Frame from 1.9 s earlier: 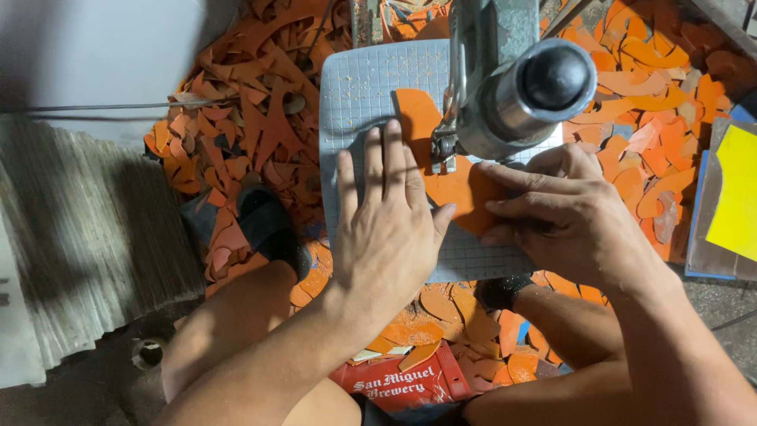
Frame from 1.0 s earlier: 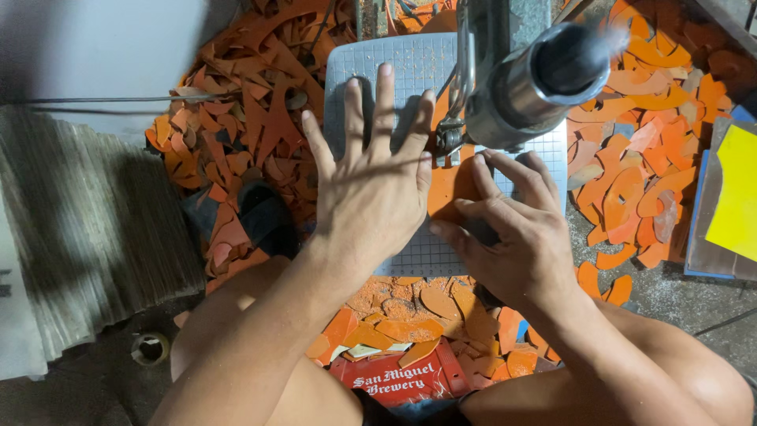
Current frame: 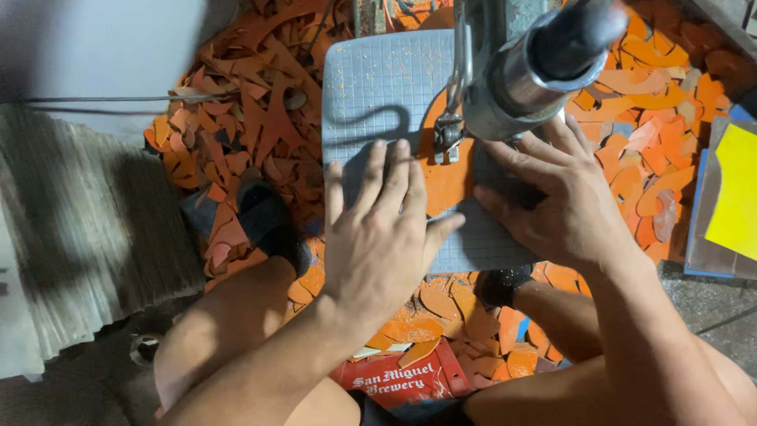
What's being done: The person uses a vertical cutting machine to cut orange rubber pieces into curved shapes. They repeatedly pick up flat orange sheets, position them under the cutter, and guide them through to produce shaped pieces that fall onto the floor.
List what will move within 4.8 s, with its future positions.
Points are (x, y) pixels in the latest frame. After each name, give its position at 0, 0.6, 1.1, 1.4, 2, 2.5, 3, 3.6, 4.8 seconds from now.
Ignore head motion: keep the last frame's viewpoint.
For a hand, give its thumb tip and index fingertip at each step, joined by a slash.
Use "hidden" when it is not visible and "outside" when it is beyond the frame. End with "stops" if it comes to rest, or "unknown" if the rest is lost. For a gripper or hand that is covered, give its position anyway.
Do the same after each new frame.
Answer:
curved orange rubber piece: (447, 168) (443, 152) (440, 136) (437, 124) (435, 112) (427, 90) (661, 97) hidden hidden
left hand: (457, 214)/(413, 164) (439, 193)/(414, 146) (423, 172)/(414, 139) (426, 164)/(418, 130) (425, 139)/(425, 96) (388, 111)/(431, 102) (361, 115)/(359, 85) (360, 143)/(350, 100) (421, 257)/(417, 209)
right hand: (483, 198)/(483, 141) (463, 195)/(482, 146) (479, 175)/(480, 147) (479, 168)/(480, 142) (480, 161)/(484, 147) (497, 158)/(496, 125) (618, 138)/(631, 123) (466, 298)/(469, 286) (549, 233)/(535, 203)

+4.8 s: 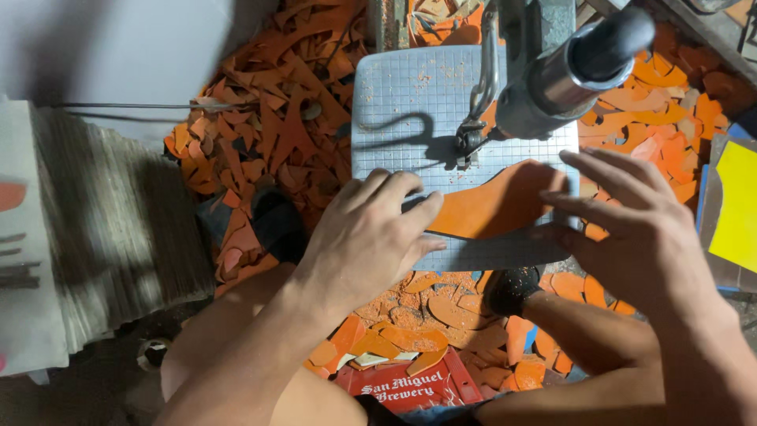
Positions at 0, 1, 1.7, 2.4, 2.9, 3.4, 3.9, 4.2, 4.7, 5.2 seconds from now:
curved orange rubber piece: (491, 206) (479, 188) (480, 182) (462, 181) (461, 176) stops
left hand: (439, 249)/(436, 203) (443, 221)/(435, 190) (428, 194)/(418, 168) (413, 162)/(396, 116) (410, 116)/(391, 94) (467, 212)/(424, 157) (450, 188)/(426, 136) (436, 168)/(432, 115) (431, 156)/(442, 99) (469, 215)/(429, 166)
right hand: (559, 230)/(547, 200) (529, 192)/(532, 162) (534, 202)/(525, 168) (477, 218)/(503, 200) (473, 219)/(498, 195) (514, 240)/(503, 204) (482, 242)/(489, 197) (457, 245)/(471, 204) (436, 225)/(462, 194) (497, 190)/(496, 154)

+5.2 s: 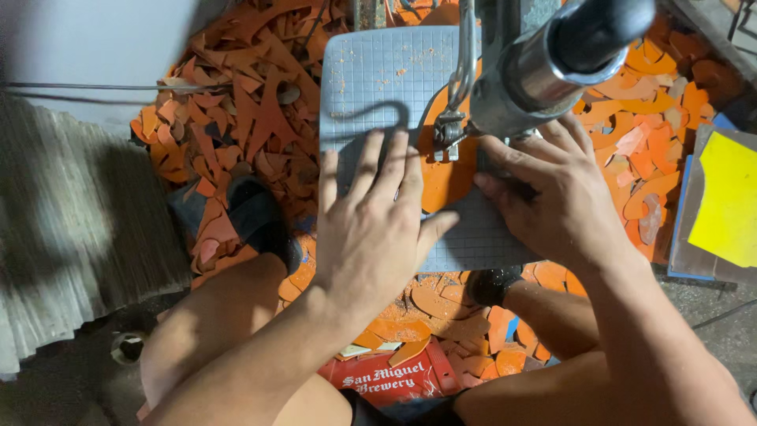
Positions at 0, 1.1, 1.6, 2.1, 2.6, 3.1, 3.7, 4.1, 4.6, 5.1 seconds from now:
curved orange rubber piece: (447, 163) (435, 128) (431, 110) (433, 103) (432, 77) hidden hidden hidden hidden hidden
curved orange rubber piece: hidden hidden hidden hidden hidden hidden hidden (396, 341) (446, 218) (422, 186)
left hand: (452, 208)/(411, 155) (423, 163)/(411, 125) (415, 142)/(415, 101) (418, 133)/(419, 99) (407, 85)/(414, 41) (351, 129)/(339, 96) (365, 149)/(351, 101) (361, 154)/(349, 130) (394, 236)/(387, 194) (391, 208)/(388, 170)
right hand: (483, 182)/(482, 143) (465, 170)/(467, 133) (463, 163)/(466, 132) (465, 158)/(476, 151) (547, 114)/(532, 87) (562, 195)/(582, 175) (409, 321)/(422, 281) (408, 381)/(390, 306) (508, 241)/(504, 209) (485, 231)/(474, 202)

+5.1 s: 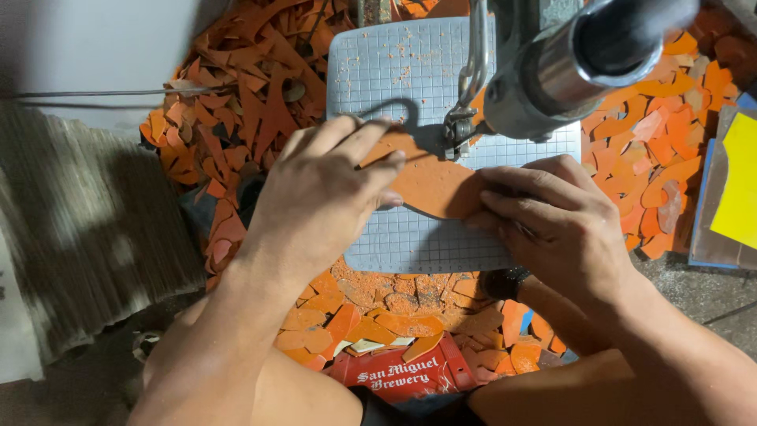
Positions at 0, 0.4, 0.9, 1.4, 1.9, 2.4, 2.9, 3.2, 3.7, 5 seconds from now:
curved orange rubber piece: (432, 181) (434, 175) (439, 174) (453, 173) (463, 170) (467, 167) (449, 172) (439, 180) (452, 175) (450, 129)
left hand: (401, 204)/(397, 165) (400, 191)/(403, 148) (404, 185)/(405, 144) (420, 204)/(405, 164) (438, 205)/(425, 168) (450, 200)/(437, 170) (422, 230)/(418, 174) (412, 232)/(410, 196) (440, 235)/(434, 203) (452, 213)/(459, 182)
right hand: (497, 224)/(486, 196) (480, 212)/(483, 192) (486, 205)/(488, 181) (504, 180)/(517, 153) (521, 152)/(531, 124) (554, 101)/(562, 106) (505, 165)/(518, 137) (462, 237)/(468, 181) (479, 222)/(485, 173) (494, 165)/(500, 143)

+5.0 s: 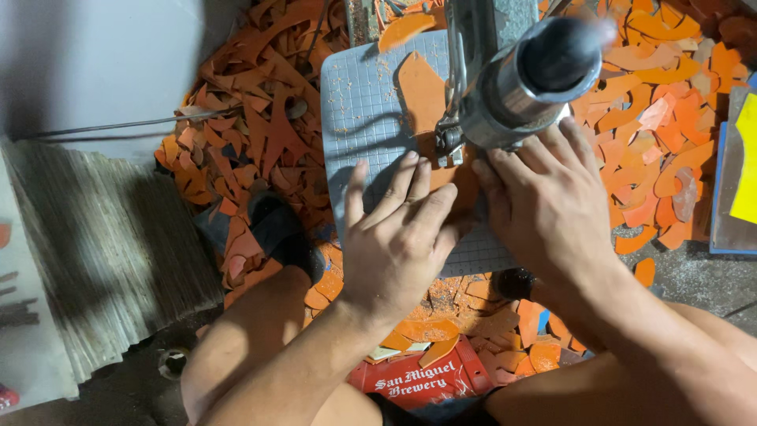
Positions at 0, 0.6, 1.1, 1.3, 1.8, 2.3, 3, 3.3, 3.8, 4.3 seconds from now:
curved orange rubber piece: (435, 136) (435, 132) (429, 120) (424, 116) (420, 106) (414, 101) (405, 100) (401, 100) (399, 98) (400, 52)
left hand: (444, 217)/(447, 187) (438, 243)/(425, 162) (448, 242)/(426, 160) (451, 240)/(426, 159) (458, 230)/(424, 156) (465, 223)/(422, 153) (473, 212)/(416, 143) (473, 209)/(410, 140) (476, 201)/(407, 135) (380, 137)/(412, 102)
right hand: (480, 168)/(485, 147) (456, 211)/(474, 184) (467, 203)/(479, 169) (472, 200)/(479, 166) (472, 186)/(505, 169) (480, 179)/(538, 159) (484, 159)/(519, 125) (489, 157)/(547, 141) (503, 125)/(531, 124) (471, 80)/(500, 19)

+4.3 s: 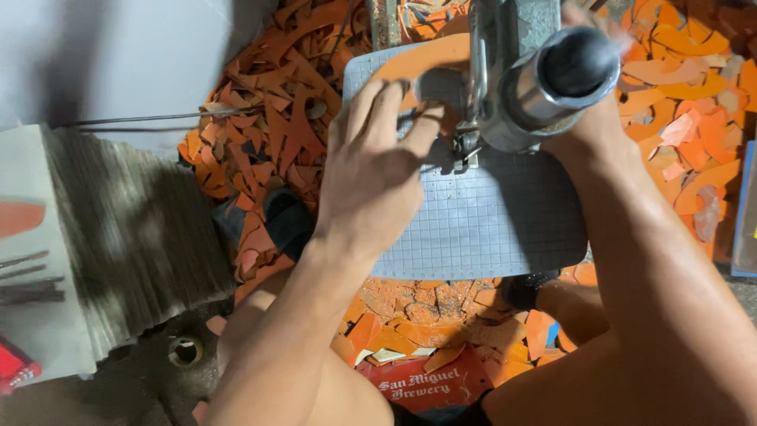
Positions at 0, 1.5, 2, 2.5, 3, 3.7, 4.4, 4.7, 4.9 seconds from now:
curved orange rubber piece: (426, 57) (373, 97) hidden hidden hidden hidden hidden hidden hidden
curved dark gray rubber piece: hidden hidden hidden hidden hidden hidden (433, 311) (463, 351) (476, 241)
left hand: (401, 139)/(435, 106) (355, 103)/(373, 105) (318, 126)/(294, 99) (382, 193)/(376, 172) (389, 196)/(379, 178) (393, 218)/(383, 202) (396, 214)/(380, 208) (397, 200)/(391, 193) (423, 240)/(417, 210)
right hand: (494, 87)/(527, 28) (474, 287)/(479, 270) (443, 336)/(445, 315) (561, 327)/(582, 298) (641, 213)/(649, 202) (466, 319)/(461, 311) (424, 307)/(437, 308) (504, 329)/(480, 281) (515, 260)/(538, 226)

